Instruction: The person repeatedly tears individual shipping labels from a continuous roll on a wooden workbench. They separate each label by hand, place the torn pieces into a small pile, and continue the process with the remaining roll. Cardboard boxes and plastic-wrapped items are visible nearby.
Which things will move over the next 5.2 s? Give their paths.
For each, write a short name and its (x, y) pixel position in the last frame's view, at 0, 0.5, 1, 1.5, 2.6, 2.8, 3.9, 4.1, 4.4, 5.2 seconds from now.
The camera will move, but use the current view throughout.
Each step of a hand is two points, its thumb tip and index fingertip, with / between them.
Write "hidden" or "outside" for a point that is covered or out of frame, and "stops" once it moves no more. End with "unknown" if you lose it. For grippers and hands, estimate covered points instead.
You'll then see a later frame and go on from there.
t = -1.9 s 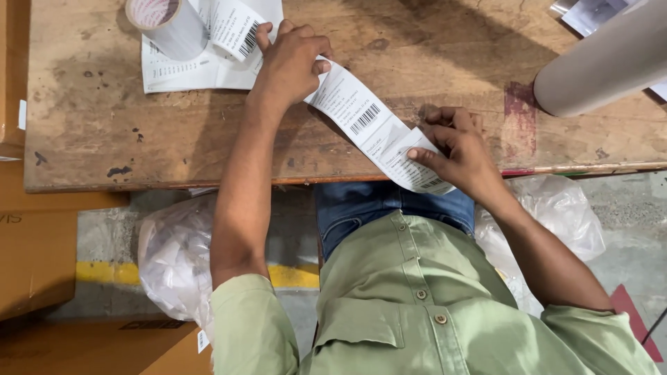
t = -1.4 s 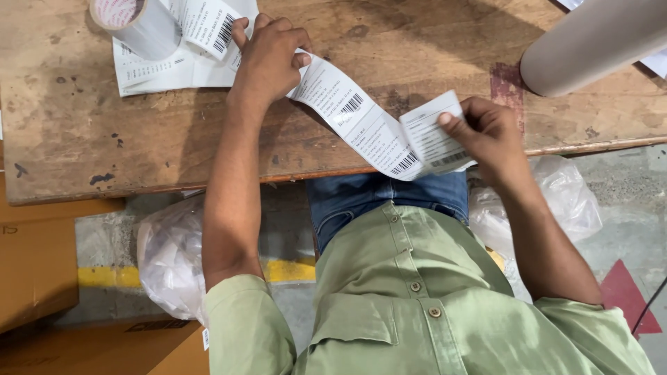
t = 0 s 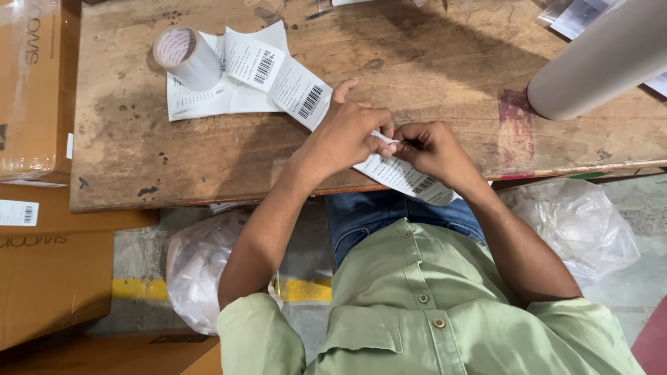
roll of barcode labels: (188, 58) (188, 58) (188, 58) (188, 58) (188, 58) (188, 58) (152, 51) (152, 32) (179, 67) (177, 55)
strip of barcode labels: (415, 180) (414, 183) (415, 187) (415, 187) (399, 130) (377, 105) (423, 85) (436, 108) (466, 161) (450, 153)
left hand: (389, 153)/(384, 144) (392, 145)/(387, 145) (390, 145)/(387, 148) (384, 145)/(385, 147) (392, 133)/(396, 111) (394, 121)/(395, 108) (175, 72)/(151, 55) (201, 44)/(166, 8) (354, 77)/(369, 43) (335, 96)/(338, 87)
right hand: (388, 151)/(390, 152) (387, 148)/(396, 145) (391, 149)/(397, 147) (396, 149)/(398, 146) (342, 68)/(336, 62) (297, 75)/(295, 69) (529, 129)/(524, 129) unknown

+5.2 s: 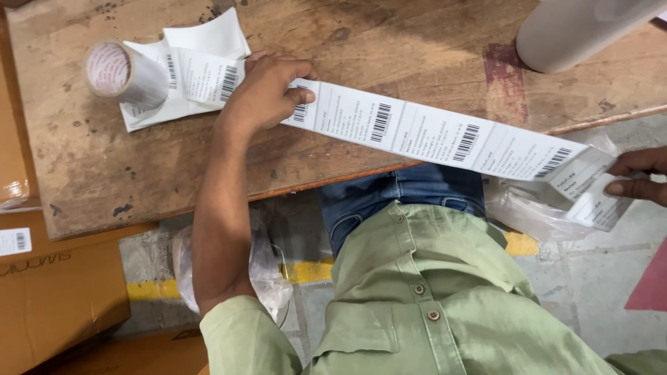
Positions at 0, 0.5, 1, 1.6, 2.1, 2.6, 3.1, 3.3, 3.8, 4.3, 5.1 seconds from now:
strip of barcode labels: (448, 139) (457, 136) (486, 151) (454, 140) (430, 150) (421, 157) (417, 163) (412, 164) (427, 165) (465, 133) (317, 107)
left hand: (313, 96)/(315, 85) (344, 106)/(350, 68) (397, 138)/(407, 103) (393, 130)/(391, 98) (387, 110)/(391, 110) (385, 118)/(383, 118) (391, 125)/(385, 126) (390, 125)/(387, 130) (385, 131)/(382, 126) (360, 126)/(373, 112) (308, 116)/(311, 94)
right hand: (607, 190)/(604, 187) (596, 191)/(595, 183) (614, 197)/(609, 179) (664, 140)/(659, 133) (410, 126)/(411, 116) (397, 132)/(393, 117) (397, 129)/(399, 129) (398, 130)/(400, 131) (406, 129)/(410, 131) (461, 88)/(462, 89) (412, 170)/(400, 87)

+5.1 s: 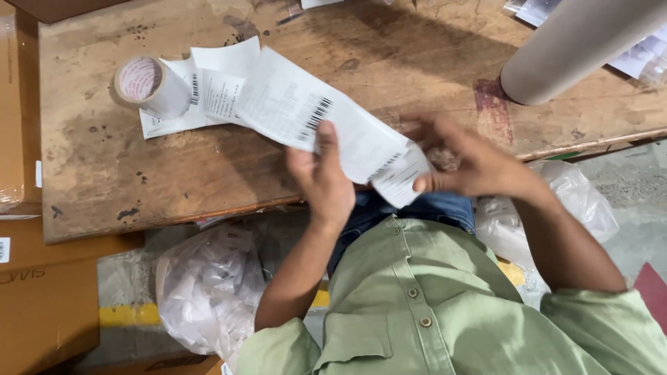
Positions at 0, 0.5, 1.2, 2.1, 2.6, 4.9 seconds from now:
tall roll of plastic film: (575, 48) (575, 48) (575, 48) outside outside outside
strip of barcode labels: (333, 125) (343, 69) (360, 60) (360, 60) (376, 47) (379, 45)
left hand: (326, 131)/(329, 114) (254, 58)/(235, 47) (283, 73)/(268, 59) (290, 69)/(274, 56) (294, 85)/(278, 66) (314, 100)/(314, 92)
right hand: (417, 182)/(406, 111) (452, 91)/(457, 53) (550, 98)/outside (457, 16)/outside (434, 85)/(510, 31) (627, 109)/(652, 53)

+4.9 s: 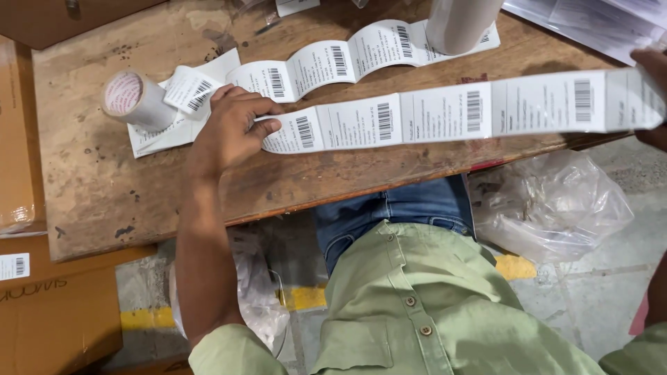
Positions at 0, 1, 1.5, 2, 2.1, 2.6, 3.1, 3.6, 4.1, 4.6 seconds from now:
strip of barcode labels: (490, 109) (430, 166) (445, 147) (438, 133) (435, 133) (426, 167) (402, 121) (316, 76) (319, 61) (364, 65)
left hand: (281, 126)/(281, 117) (282, 132)/(285, 119) (318, 139)/(317, 135) (320, 137)/(315, 144) (320, 137)/(315, 144) (321, 137)/(317, 135) (301, 146)/(291, 139) (302, 129)/(285, 101) (304, 121)/(292, 88) (305, 122)/(299, 91)
right hand: (604, 110)/(623, 53) (328, 136)/(329, 130) (329, 139)/(332, 136) (333, 138)/(335, 137) (333, 138)/(335, 137) (356, 150)/(353, 134) (359, 77)/(359, 71) (243, 78)/(244, 72) (327, 109)/(304, 65) (441, 82)/(452, 47)

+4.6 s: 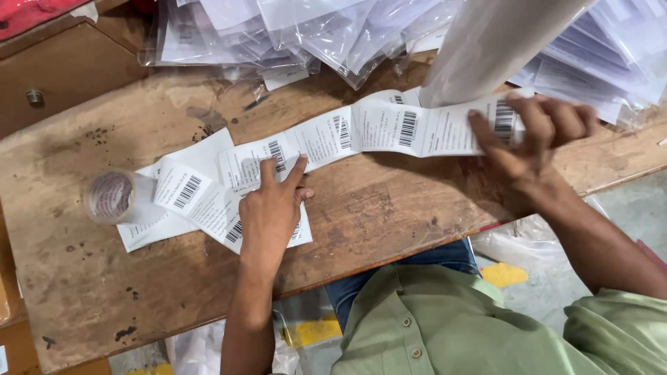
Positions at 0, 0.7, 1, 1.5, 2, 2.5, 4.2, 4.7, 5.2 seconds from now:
tall roll of plastic film: (500, 47) (498, 37) (573, 115) (567, 100) (500, 46) (461, 64) stops
strip of barcode labels: (370, 130) (351, 141) (352, 144) (353, 137) (347, 137) (367, 129) stops
strip of barcode labels: hidden hidden hidden hidden hidden hidden (479, 200) (497, 148) (526, 140)
left hand: (313, 191)/(303, 158) (309, 190)/(313, 152) (310, 188)/(310, 152) (311, 185)/(304, 150) (313, 188)/(303, 155) (284, 215)/(278, 186) (286, 167)/(275, 128) (335, 172)/(326, 136) (320, 157)/(318, 151)
right hand: (450, 145)/(465, 123) (448, 85)/(550, 8) (530, 162)/(591, 105) (481, 167)/(553, 115) (446, 106)/(557, 36) (409, 152)/(490, 96) unknown

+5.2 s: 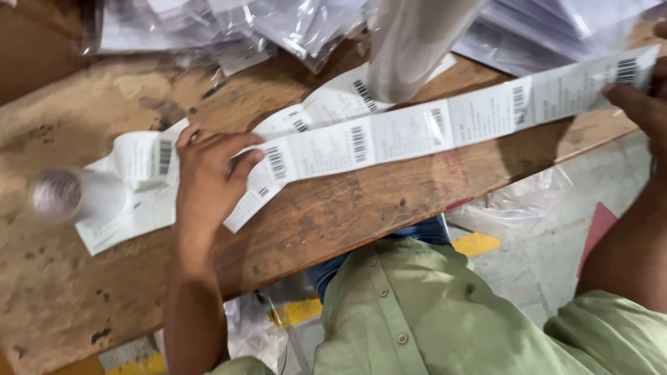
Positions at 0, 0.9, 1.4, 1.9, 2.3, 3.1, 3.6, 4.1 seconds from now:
roll of barcode labels: (77, 196) (77, 196) (77, 196) (77, 196) (77, 196) (77, 196) (77, 196) (87, 214)
strip of barcode labels: (474, 117) (395, 164) (391, 171) (397, 167) (401, 169) (346, 204) (300, 206) (304, 201)
left hand: (263, 153)/(262, 146) (254, 177)/(258, 172) (286, 189)/(279, 188) (281, 191)/(282, 196) (279, 190)/(282, 198) (303, 219)/(307, 213) (316, 204)/(315, 200) (103, 235)/(45, 231)
right hand: (612, 93)/(640, 59) (296, 184)/(293, 176) (297, 188)/(292, 184) (305, 187)/(303, 184) (301, 184)/(297, 184) (327, 170)/(332, 163) (233, 214)/(245, 211) (261, 195)/(261, 193)

